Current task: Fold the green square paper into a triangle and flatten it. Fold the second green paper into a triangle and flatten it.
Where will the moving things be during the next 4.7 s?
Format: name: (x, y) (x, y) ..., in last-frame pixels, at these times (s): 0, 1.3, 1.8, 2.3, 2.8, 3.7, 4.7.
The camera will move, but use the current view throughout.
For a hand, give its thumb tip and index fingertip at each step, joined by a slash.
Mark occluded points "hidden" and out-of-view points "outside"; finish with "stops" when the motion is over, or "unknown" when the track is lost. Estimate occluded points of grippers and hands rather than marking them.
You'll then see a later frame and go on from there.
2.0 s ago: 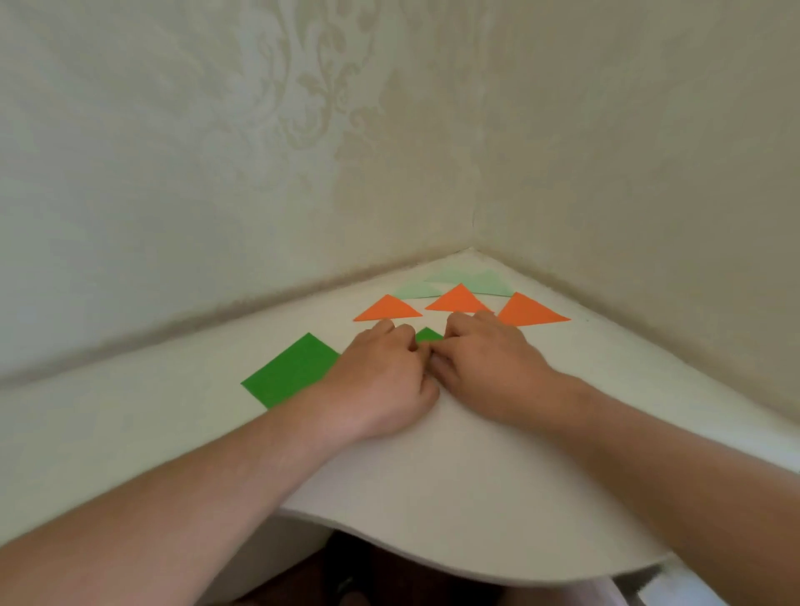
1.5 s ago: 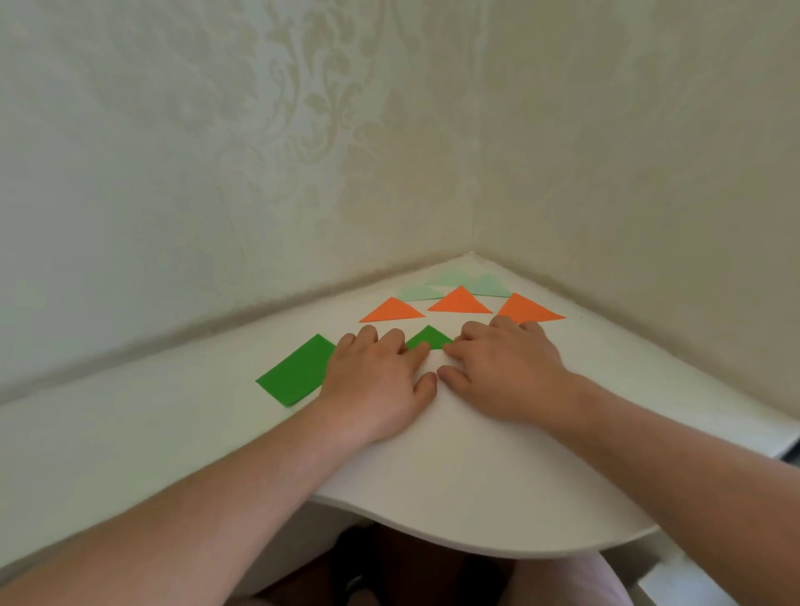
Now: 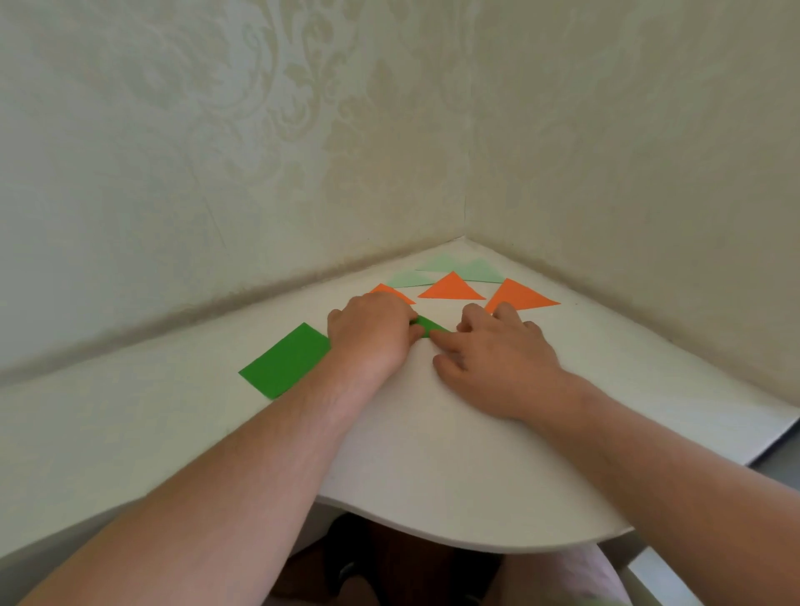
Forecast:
green paper triangle: (426, 326) (425, 330) (443, 323) (448, 307) (442, 309) stops
green paper sheet: (289, 360) (289, 360) (289, 360) (289, 360) (299, 355) (423, 404) (401, 243)
left hand: (419, 319)/(413, 322) (409, 346)/(406, 349) (437, 335)/(439, 326) (432, 338)/(427, 342) (290, 373)/(295, 358) (398, 423)/(391, 425) (389, 252)/(410, 239)
right hand: (439, 348)/(436, 343) (450, 367)/(451, 338) (442, 356)/(460, 334) (453, 337)/(462, 310) (444, 388)/(441, 368) (487, 369)/(453, 355) (420, 238)/(411, 226)

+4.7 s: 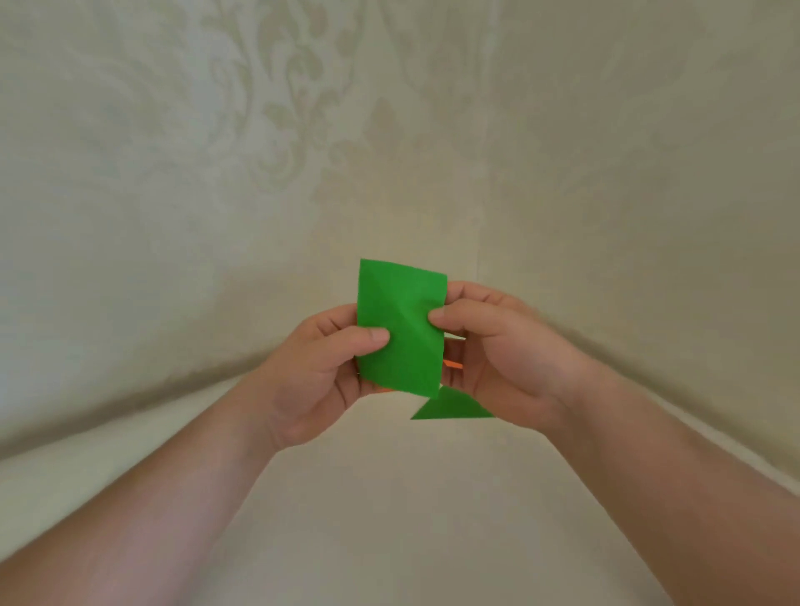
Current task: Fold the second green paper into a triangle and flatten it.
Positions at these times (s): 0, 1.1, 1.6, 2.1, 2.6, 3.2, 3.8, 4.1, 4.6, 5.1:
green paper sheet: (401, 327) (397, 346) (392, 370) (386, 363) (388, 357) (363, 407) (402, 346) (398, 366) (403, 363) (414, 364)
left hand: (385, 339)/(413, 320) (356, 347)/(361, 345) (367, 356)/(351, 286) (366, 377)/(380, 328) (379, 369)/(384, 341) (358, 389)/(342, 382) (348, 324)/(394, 345) (376, 359)/(390, 348) (384, 366)/(404, 373) (394, 374)/(416, 376)
right hand: (427, 323)/(415, 305) (427, 364)/(432, 351) (445, 364)/(427, 361) (439, 360)/(424, 349) (460, 382)/(414, 357) (436, 374)/(403, 349) (423, 399)/(373, 341) (417, 395)/(387, 378) (407, 387)/(397, 385) (410, 390)/(419, 381)

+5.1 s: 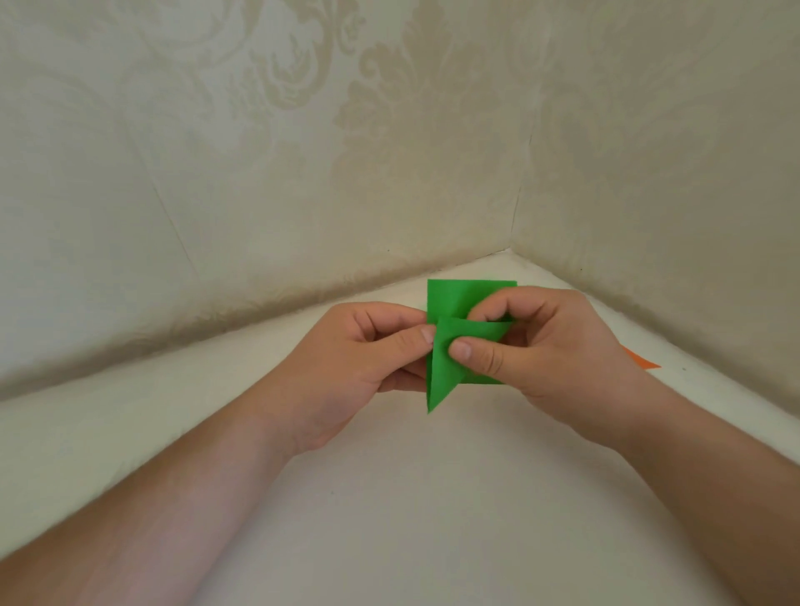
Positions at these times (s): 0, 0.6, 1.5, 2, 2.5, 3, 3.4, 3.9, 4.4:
green paper sheet: (459, 324) (465, 324) (461, 306) (459, 308) (462, 297) (462, 320) (448, 347) (441, 322) (456, 285)
left hand: (436, 333)/(457, 337) (439, 338)/(449, 345) (449, 363)/(454, 313) (441, 370)/(456, 337) (443, 361)/(443, 340) (444, 375)/(443, 349) (425, 327)/(436, 320) (417, 307)/(414, 298) (421, 298)/(439, 290)
right hand: (455, 353)/(464, 343) (449, 353)/(466, 279) (460, 342)/(459, 354) (464, 336)/(464, 340) (482, 318)/(490, 337) (483, 309)/(500, 316) (473, 326)/(474, 331) (473, 314)/(474, 308) (494, 293)/(499, 291)

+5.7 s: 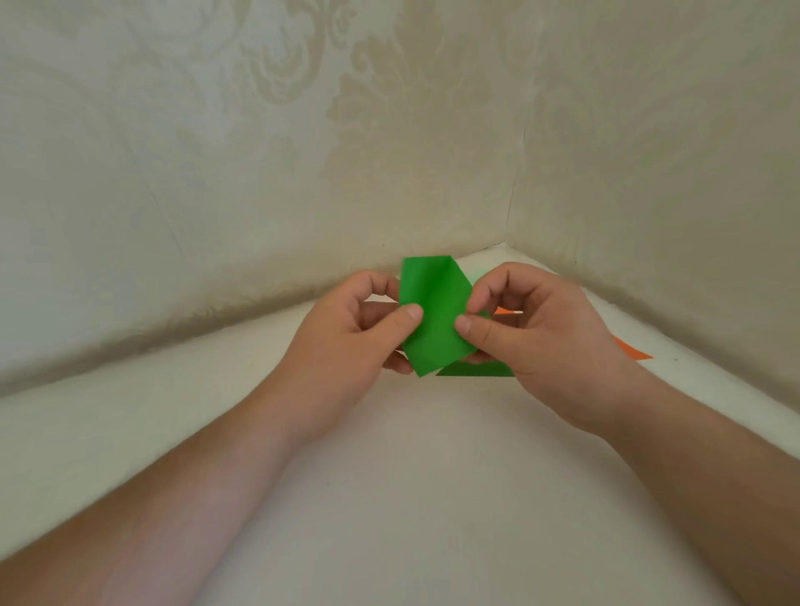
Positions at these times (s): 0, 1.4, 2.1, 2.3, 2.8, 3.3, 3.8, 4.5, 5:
green paper sheet: (438, 314) (444, 262) (446, 275) (456, 278) (438, 275) (467, 292) (466, 278) (461, 286) (461, 306)
left hand: (413, 312)/(412, 300) (423, 312)/(420, 292) (431, 322)/(438, 321) (434, 332)/(446, 318) (410, 323)/(421, 310) (416, 311)/(418, 305) (423, 303)/(420, 296) (445, 337)/(450, 328) (434, 358)/(429, 368)
right hand: (461, 324)/(473, 318) (470, 299)/(472, 290) (451, 314)/(464, 276) (443, 332)/(445, 336) (467, 314)/(484, 338) (466, 316)/(455, 299) (468, 277)/(445, 290) (444, 326)/(457, 329) (447, 351)/(454, 365)

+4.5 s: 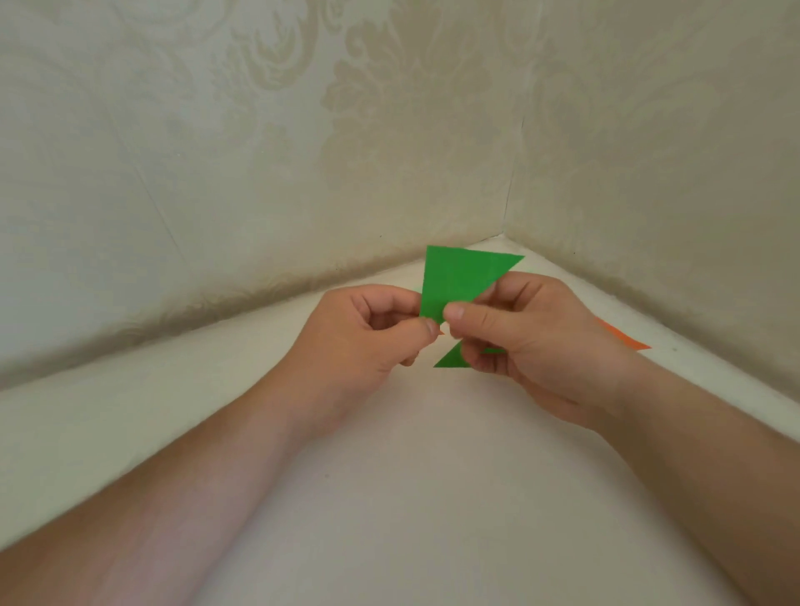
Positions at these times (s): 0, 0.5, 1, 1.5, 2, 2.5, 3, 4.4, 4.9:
green paper sheet: (459, 276) (459, 296) (450, 298) (437, 294) (435, 295) (434, 297) (440, 314) (490, 408) (488, 435)
left hand: (443, 328)/(448, 319) (432, 349)/(427, 360) (440, 331)/(427, 337) (421, 319)/(418, 329) (416, 319)/(417, 327) (412, 317)/(408, 332) (417, 326)/(406, 324) (428, 419)/(434, 413) (422, 449)/(432, 445)
right hand: (441, 317)/(455, 320) (444, 343)/(452, 356) (464, 322)/(457, 333) (472, 292)/(464, 328) (472, 295)/(462, 330) (474, 294)/(482, 324) (463, 327)/(465, 313) (524, 408)/(517, 408) (450, 441)/(443, 436)

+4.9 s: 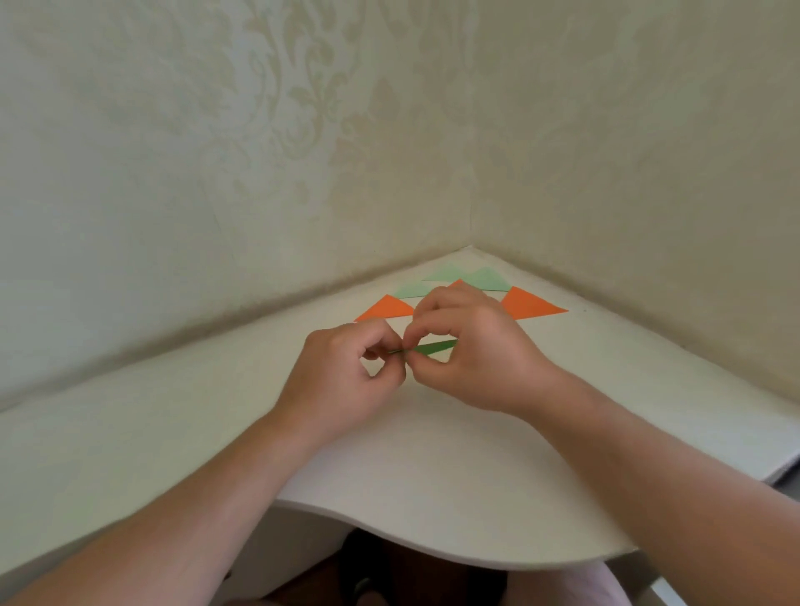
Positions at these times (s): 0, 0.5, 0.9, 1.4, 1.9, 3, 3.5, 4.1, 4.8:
green paper sheet: (432, 347) (446, 343) (452, 333) (417, 318) (408, 333) (436, 343) (427, 347) (444, 304) (444, 300)
left hand: (394, 359)/(400, 356) (403, 339)/(410, 334) (414, 326)/(412, 327) (370, 313)/(372, 314) (373, 330)/(372, 332) (419, 306)/(422, 312) (437, 300)/(436, 304) (438, 289)/(440, 296) (406, 296)/(407, 286)
right hand: (410, 352)/(405, 348) (427, 333)/(423, 333) (436, 325)/(436, 326) (462, 314)/(459, 319) (436, 319)/(428, 310) (435, 311)/(435, 315) (447, 302)/(445, 303) (471, 287)/(468, 288) (488, 283)/(486, 285)

